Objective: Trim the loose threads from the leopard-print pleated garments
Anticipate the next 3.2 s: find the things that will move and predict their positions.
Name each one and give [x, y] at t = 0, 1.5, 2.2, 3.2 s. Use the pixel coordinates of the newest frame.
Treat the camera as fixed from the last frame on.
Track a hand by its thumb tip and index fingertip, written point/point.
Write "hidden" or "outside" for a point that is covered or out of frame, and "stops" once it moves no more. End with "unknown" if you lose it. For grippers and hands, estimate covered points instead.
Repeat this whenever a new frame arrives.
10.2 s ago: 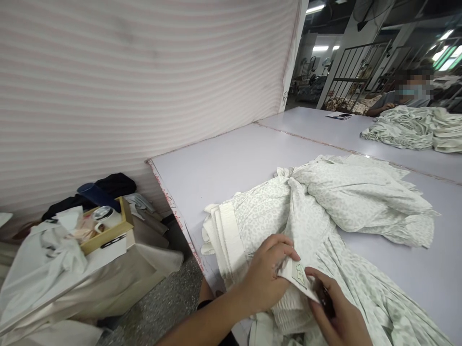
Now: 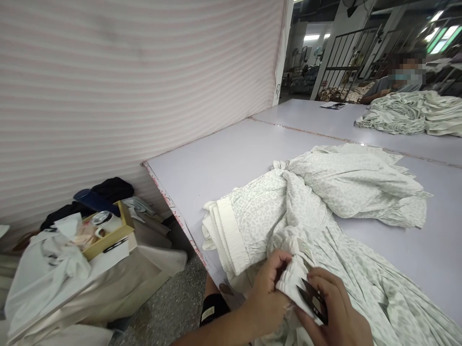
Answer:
black thread snips: hidden [316, 295] [319, 289] [328, 294]
left hand: [297, 280]/[294, 269] [295, 252]/[302, 270] [299, 258]/[301, 276] [295, 255]/[301, 275]

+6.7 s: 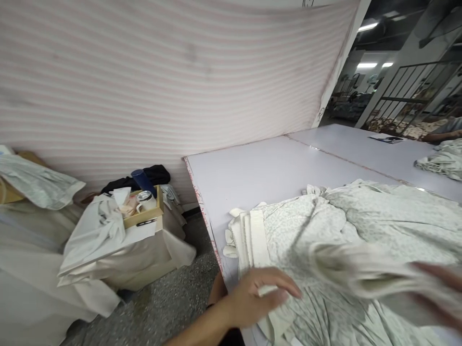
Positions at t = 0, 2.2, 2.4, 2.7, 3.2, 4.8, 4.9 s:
black thread snips: hidden hidden hidden hidden [342, 328] [419, 315] [408, 314]
leopard-print pleated garment: [289, 233] [344, 278] [344, 278] [344, 278] [347, 278] [346, 289] [345, 287]
left hand: [290, 288]/[304, 296] [336, 291]/[327, 281] [334, 289]/[326, 280] [338, 292]/[327, 281] [303, 306]/[338, 301] [306, 302]/[320, 288] [316, 315]/[321, 294]

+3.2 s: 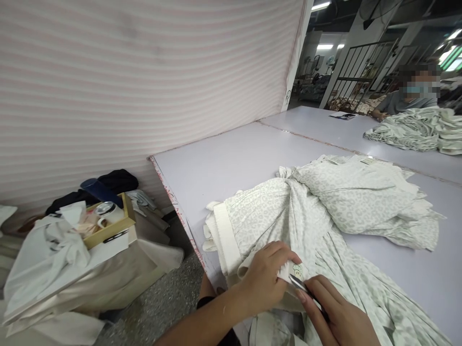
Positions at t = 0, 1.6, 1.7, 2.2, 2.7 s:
black thread snips: [305, 291] [360, 263] [354, 263] [321, 315] [315, 308]
left hand: [274, 281]/[301, 269] [279, 276]/[289, 260] [285, 286]/[288, 266] [289, 294]/[294, 272] [298, 286]/[293, 270]
right hand: [301, 296]/[299, 300] [336, 251]/[342, 263] [334, 253]/[339, 261] [304, 303]/[298, 299] [304, 307]/[301, 302]

